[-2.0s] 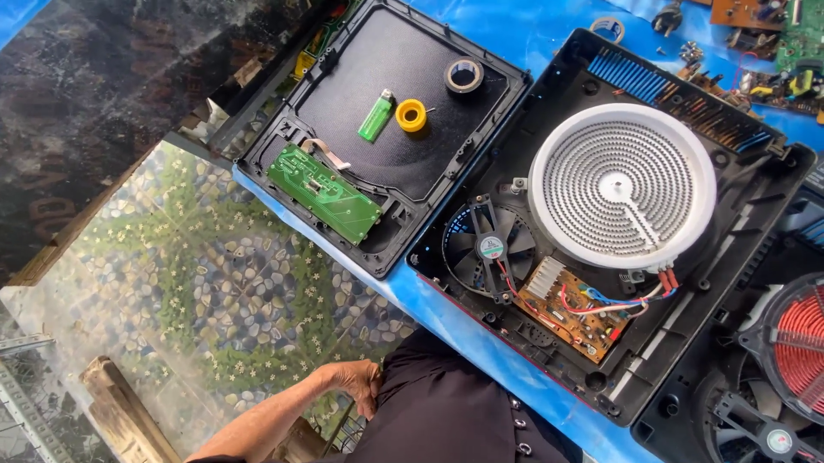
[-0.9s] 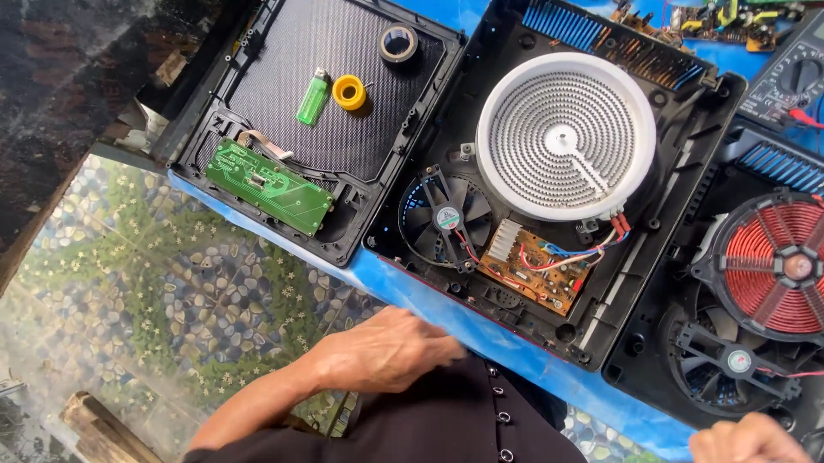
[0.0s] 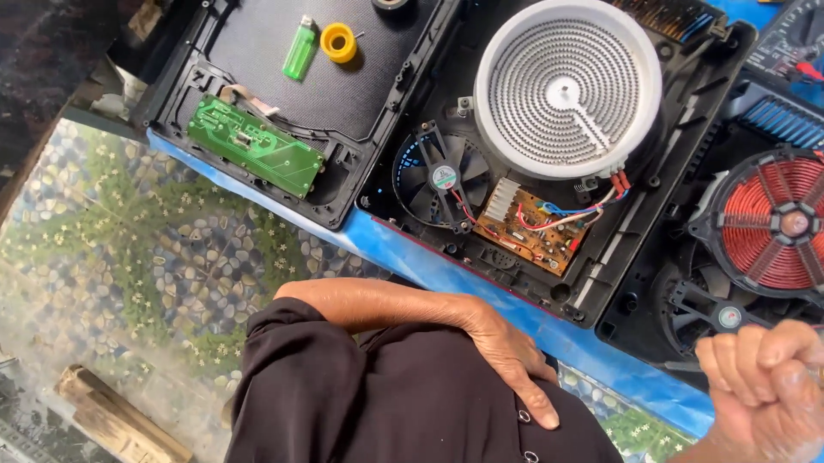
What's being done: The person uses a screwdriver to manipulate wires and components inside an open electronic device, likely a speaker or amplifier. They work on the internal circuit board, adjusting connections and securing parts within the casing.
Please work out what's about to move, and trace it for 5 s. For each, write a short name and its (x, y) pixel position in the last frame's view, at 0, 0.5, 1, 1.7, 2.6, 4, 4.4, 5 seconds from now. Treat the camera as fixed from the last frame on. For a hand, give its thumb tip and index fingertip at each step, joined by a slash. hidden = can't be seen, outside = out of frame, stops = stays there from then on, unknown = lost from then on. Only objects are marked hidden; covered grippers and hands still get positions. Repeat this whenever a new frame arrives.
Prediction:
green plastic lighter: (300, 49) (300, 49) (300, 49) (291, 16) (366, 87) (353, 89) (361, 92) (285, 32)
clear screwdriver with brass cap: (723, 379) (741, 370) (772, 354) (823, 328) (804, 326) (811, 327) (805, 276) (776, 264)
left hand: (549, 420)/(554, 394) (521, 373)/(562, 338) (290, 17)/outside (284, 30)/(281, 27) (358, 86)/(361, 85) (357, 97)/(349, 83) (364, 98)/(355, 82) (293, 36)/(282, 33)
right hand: (794, 372)/(765, 367) outside/(823, 405) unknown

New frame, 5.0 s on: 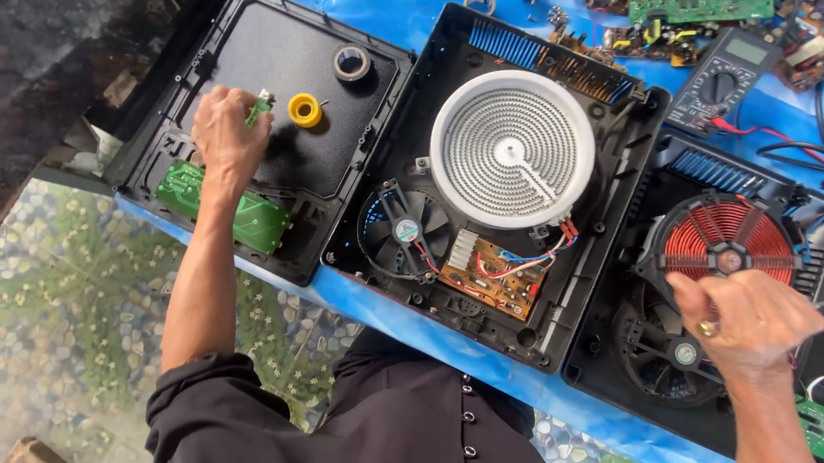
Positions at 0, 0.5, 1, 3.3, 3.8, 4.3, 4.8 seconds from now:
clear screwdriver with brass cap: (712, 309) (739, 314) (751, 332) (673, 269) (797, 244) outside (678, 253)
yellow solder spool: (305, 111) (305, 111) (303, 105) hidden (307, 82) stops
left hand: (267, 113)/(256, 110) (273, 118)/(259, 93) (317, 116)/(302, 93) unknown
right hand: (673, 281)/(704, 296) (708, 304)/(741, 269) (698, 347)/(752, 301) (655, 282)/(651, 279) (759, 253)/(758, 253) (818, 243)/outside (644, 291)/(661, 269)

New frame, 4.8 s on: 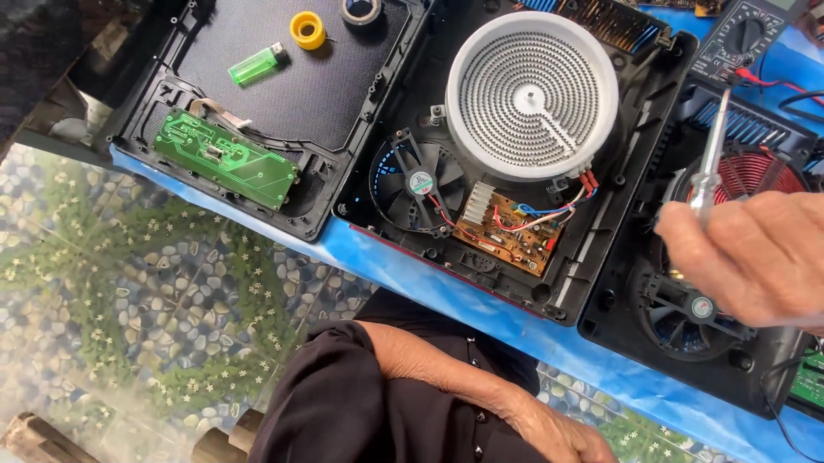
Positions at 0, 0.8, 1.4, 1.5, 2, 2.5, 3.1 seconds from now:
clear screwdriver with brass cap: (703, 190) outside outside outside (808, 243) (672, 226) (678, 235)
left hand: outside (583, 457)/outside (561, 336)/(560, 335) (538, 267)/(541, 263) (497, 182)/(517, 116) (542, 236)/(531, 221) (528, 219)/(524, 221)
right hand: (666, 231)/(683, 208) outside outside outside (776, 267)/(812, 238) (680, 227)/(672, 227) (697, 234)/(680, 234)

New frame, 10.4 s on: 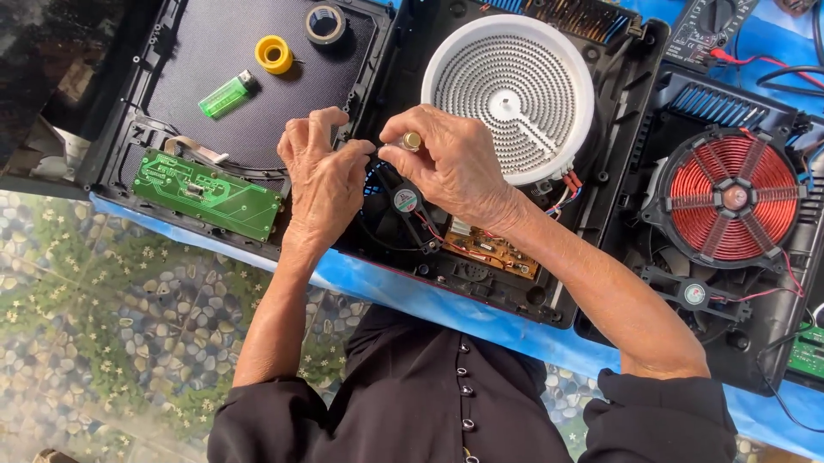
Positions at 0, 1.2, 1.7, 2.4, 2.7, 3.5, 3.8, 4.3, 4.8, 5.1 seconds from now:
clear screwdriver with brass cap: (403, 144) (397, 147) (390, 137) (399, 127) (402, 125) (397, 129) (394, 129) (386, 128) (374, 125) (380, 117)
right hand: (387, 146)/(384, 141) (381, 150)/(381, 145) (374, 143)/(376, 137) (373, 137)/(386, 124) (377, 135)/(389, 123) (369, 139)/(383, 126) (378, 136)/(381, 129) (358, 136)/(371, 130) (358, 122)/(355, 99) (385, 116)/(361, 102)

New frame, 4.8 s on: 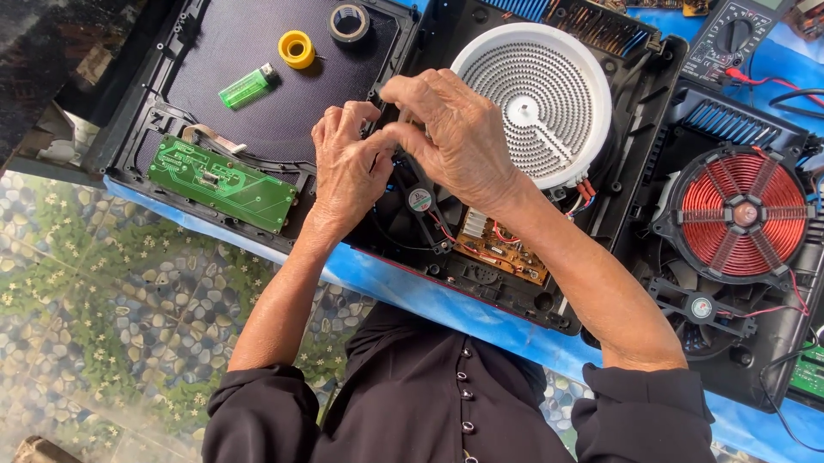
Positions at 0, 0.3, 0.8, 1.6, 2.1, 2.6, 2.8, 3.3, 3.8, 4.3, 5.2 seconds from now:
clear screwdriver with brass cap: (403, 121) (409, 113) (395, 126) (386, 131) (371, 133) (375, 128) (371, 132) (426, 123) (501, 254) (499, 261) (483, 264)
left hand: (375, 150)/(387, 149) (380, 150)/(389, 153) (381, 153)/(396, 150) (378, 154)/(397, 152) (372, 158)/(387, 149) (369, 160)/(383, 156) (366, 163)/(388, 151) (369, 163)/(394, 152) (432, 222)/(444, 214) (455, 246)/(458, 246) (449, 250)/(443, 251)
right hand: (387, 117)/(388, 94) (413, 113)/(393, 97) (410, 127)/(389, 117) (402, 130)/(388, 127) (369, 117)/(391, 112) (383, 127)/(386, 112) (382, 121)/(392, 114) (399, 128)/(416, 111) (485, 261)/(488, 238) (480, 265)/(478, 249) (469, 264)/(465, 259)

